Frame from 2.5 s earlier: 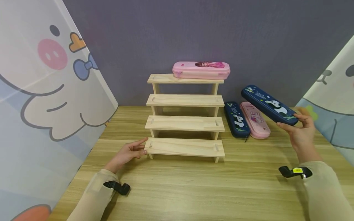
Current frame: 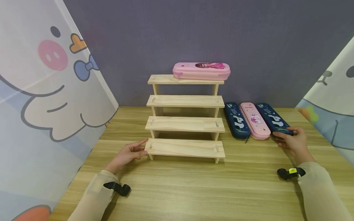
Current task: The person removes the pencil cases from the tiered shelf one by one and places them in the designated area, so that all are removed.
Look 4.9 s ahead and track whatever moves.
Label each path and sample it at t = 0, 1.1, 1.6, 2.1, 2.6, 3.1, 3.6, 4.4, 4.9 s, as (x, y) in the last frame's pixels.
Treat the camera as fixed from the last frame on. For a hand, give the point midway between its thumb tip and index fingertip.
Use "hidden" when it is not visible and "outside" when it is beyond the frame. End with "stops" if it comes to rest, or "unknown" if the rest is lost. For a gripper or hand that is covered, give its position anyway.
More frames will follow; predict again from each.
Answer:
right hand: (285, 132) (290, 133) (291, 124) (274, 112) (262, 101) (245, 91) (232, 77) (223, 66) (222, 67)

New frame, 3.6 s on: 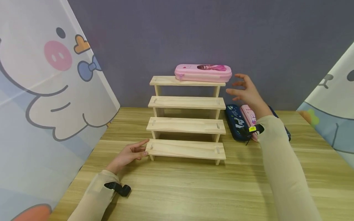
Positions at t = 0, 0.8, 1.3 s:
right hand: (233, 79) (225, 68) (224, 69)

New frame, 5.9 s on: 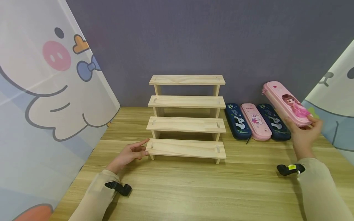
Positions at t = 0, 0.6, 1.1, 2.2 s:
pink princess pencil case: (288, 104) (296, 110) (297, 115) (295, 121)
right hand: (303, 116) (312, 121) (312, 124) (308, 130)

